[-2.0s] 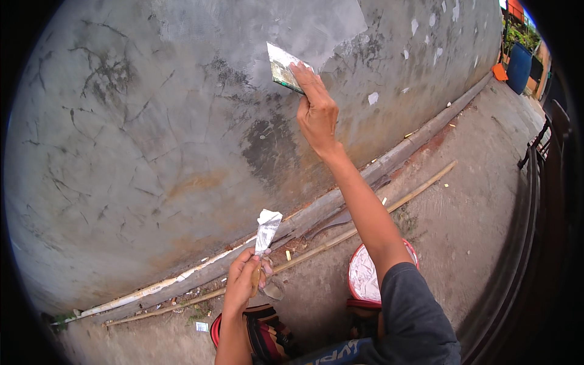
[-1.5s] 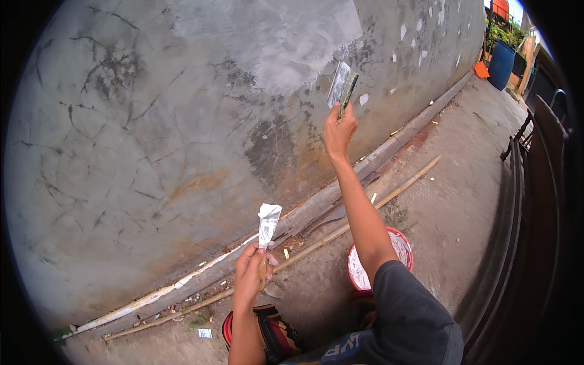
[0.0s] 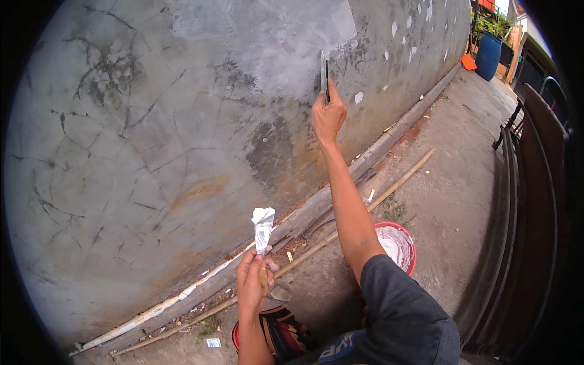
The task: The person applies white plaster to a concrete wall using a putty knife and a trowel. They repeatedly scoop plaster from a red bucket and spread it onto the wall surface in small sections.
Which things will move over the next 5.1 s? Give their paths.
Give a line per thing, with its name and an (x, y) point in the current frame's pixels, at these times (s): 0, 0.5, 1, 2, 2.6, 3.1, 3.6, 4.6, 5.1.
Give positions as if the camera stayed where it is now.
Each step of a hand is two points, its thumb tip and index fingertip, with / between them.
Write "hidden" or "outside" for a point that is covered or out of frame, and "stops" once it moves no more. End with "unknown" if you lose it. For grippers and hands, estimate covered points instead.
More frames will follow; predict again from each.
putty knife with wooden handle: (261, 252) (263, 253) (273, 249) (272, 249) (286, 239) (340, 247) stops
flat rectangular metal plaster scraper: (325, 76) (327, 74) (318, 85) (323, 69) (341, 172) (372, 234) (355, 250) (353, 240) (373, 209)
left hand: (258, 255)/(270, 249) (258, 256)/(270, 250) (269, 253)/(279, 247) (269, 253)/(277, 249) (283, 238)/(290, 238) (339, 245)/(343, 248) (333, 252)/(339, 244) (336, 248)/(344, 242) (333, 248)/(342, 247)
right hand: (321, 99)/(324, 78) (325, 100)/(327, 74) (326, 109)/(320, 86) (338, 90)/(323, 68) (350, 175)/(342, 169) (364, 250)/(364, 233) (353, 264)/(352, 248) (359, 244)/(352, 238) (377, 221)/(369, 216)

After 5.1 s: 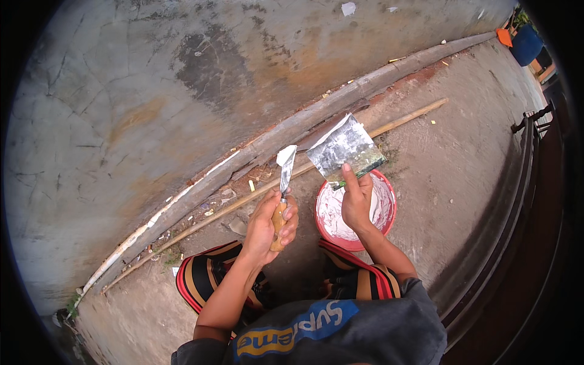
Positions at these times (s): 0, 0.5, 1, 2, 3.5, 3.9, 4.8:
putty knife with wooden handle: (283, 196) (281, 215) (283, 215) (271, 200) (267, 205) (273, 204) (266, 200)
flat rectangular metal plaster scraper: (345, 151) (299, 182) (308, 180) (336, 159) (334, 162) (320, 166) (312, 153)
left hand: (277, 193)/(290, 193) (281, 198)/(291, 202) (281, 205)/(289, 216) (267, 203)/(274, 203) (262, 208)/(273, 207) (273, 203)/(276, 206) (266, 201)/(269, 201)
right hand: (346, 168)/(338, 159) (299, 197)/(294, 181) (309, 191)/(299, 185) (345, 167)/(343, 156) (327, 176)/(324, 157) (321, 181)/(313, 172) (328, 172)/(313, 150)

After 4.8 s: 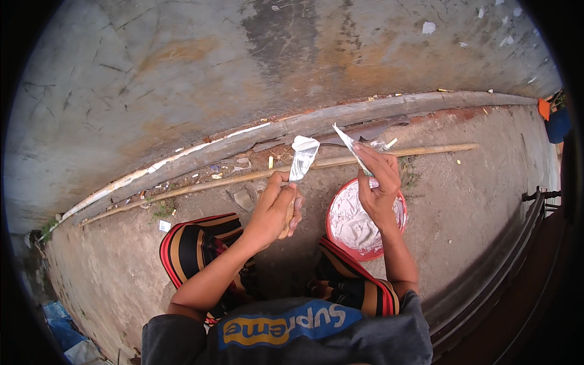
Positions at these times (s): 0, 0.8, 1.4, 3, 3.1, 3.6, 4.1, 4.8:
putty knife with wooden handle: (293, 183) (282, 178) (283, 185) (276, 185) (281, 191) stops
flat rectangular metal plaster scraper: (354, 151) (327, 183) (346, 174) (346, 175) (364, 172) (346, 172) (345, 172) (359, 170)
left hand: (294, 184)/(296, 186) (277, 179)/(287, 183) (283, 189)/(285, 188) (277, 189)/(286, 191) (282, 194)/(284, 195) (287, 200)/(289, 200) (284, 193)/(289, 195) (284, 198)/(287, 197)
right hand: (362, 175)/(358, 149) (335, 198)/(324, 181) (354, 174)/(353, 155) (355, 188)/(354, 174) (371, 174)/(374, 156) (354, 166)/(354, 143) (352, 169)/(352, 147) (370, 162)/(373, 141)

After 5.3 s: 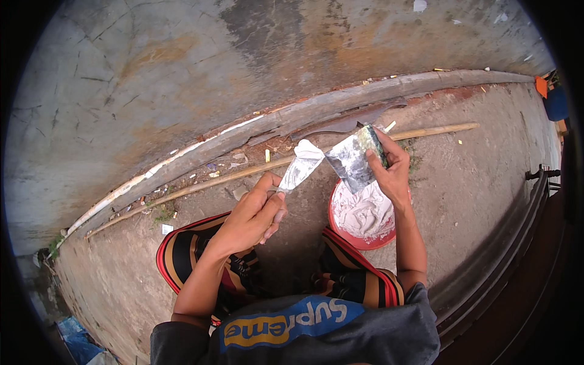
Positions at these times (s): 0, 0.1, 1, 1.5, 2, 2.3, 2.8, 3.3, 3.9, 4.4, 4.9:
putty knife with wooden handle: (282, 190) (282, 190) (282, 190) (281, 189) (280, 190) (281, 190) (280, 189) (279, 189) (280, 186) (251, 161) (246, 129)
flat rectangular metal plaster scraper: (357, 159) (359, 158) (355, 159) (355, 159) (354, 160) (355, 159) (356, 159) (353, 160) (320, 184) (383, 139) outside
left hand: (282, 195)/(285, 193) (282, 196)/(285, 193) (281, 196)/(285, 192) (281, 196)/(284, 193) (281, 196)/(283, 193) (280, 195)/(283, 193) (280, 196)/(282, 193) (280, 195)/(283, 192) (277, 191)/(281, 190) (244, 164)/(255, 162) (241, 129)/(250, 131)

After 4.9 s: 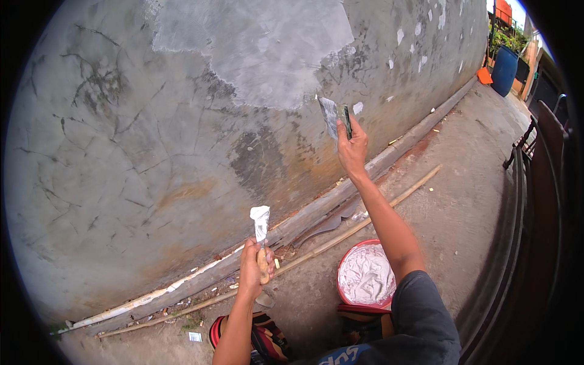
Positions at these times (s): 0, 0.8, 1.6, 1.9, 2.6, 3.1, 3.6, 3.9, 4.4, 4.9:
putty knife with wooden handle: (261, 244) (270, 252) (266, 252) (269, 251) (282, 254) (276, 250) (275, 249) (275, 249) (270, 246) (270, 246)
flat rectangular metal plaster scraper: (335, 119) (305, 109) (309, 194) (322, 212) (321, 212) (317, 207) (313, 214) (299, 222) (309, 213) (298, 222)
left hand: (257, 244)/(263, 244) (265, 253)/(272, 254) (263, 251)/(275, 249) (270, 255)/(269, 245) (281, 261)/(282, 249) (277, 255)/(278, 246) (275, 256)/(272, 245) (274, 254)/(273, 245) (271, 251)/(271, 242) (270, 251)/(268, 241)
right hand: (339, 123)/(339, 114) (305, 128)/(311, 108) (317, 205)/(308, 190) (328, 211)/(326, 204) (323, 203)/(315, 198) (321, 200)/(320, 195) (317, 209)/(320, 203) (312, 232)/(306, 223) (314, 214)/(314, 203) (302, 222)/(303, 212)

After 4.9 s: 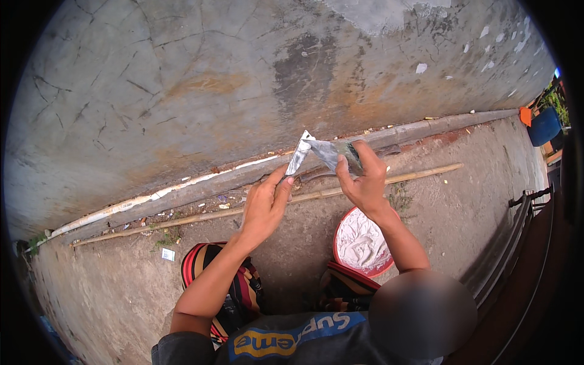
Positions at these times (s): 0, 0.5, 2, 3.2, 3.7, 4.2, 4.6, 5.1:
putty knife with wooden handle: (289, 173) (282, 178) (202, 189) (203, 190) (202, 191) (212, 191) (211, 192) (207, 194)
flat rectangular metal plaster scraper: (335, 156) (318, 173) (286, 130) (285, 128) (278, 129) (298, 141) (286, 139) (284, 145)
left hand: (290, 179)/(288, 167) (273, 182)/(285, 175) (188, 192)/(209, 172) (188, 193)/(209, 172) (187, 195)/(206, 173) (196, 196)/(218, 178) stops
right hand: (340, 158)/(345, 147) (327, 173)/(324, 164) (276, 141)/(289, 123) (273, 142)/(285, 122) (261, 142)/(281, 128) (281, 154)/(297, 136) (268, 154)/(284, 135) (269, 162)/(281, 142)

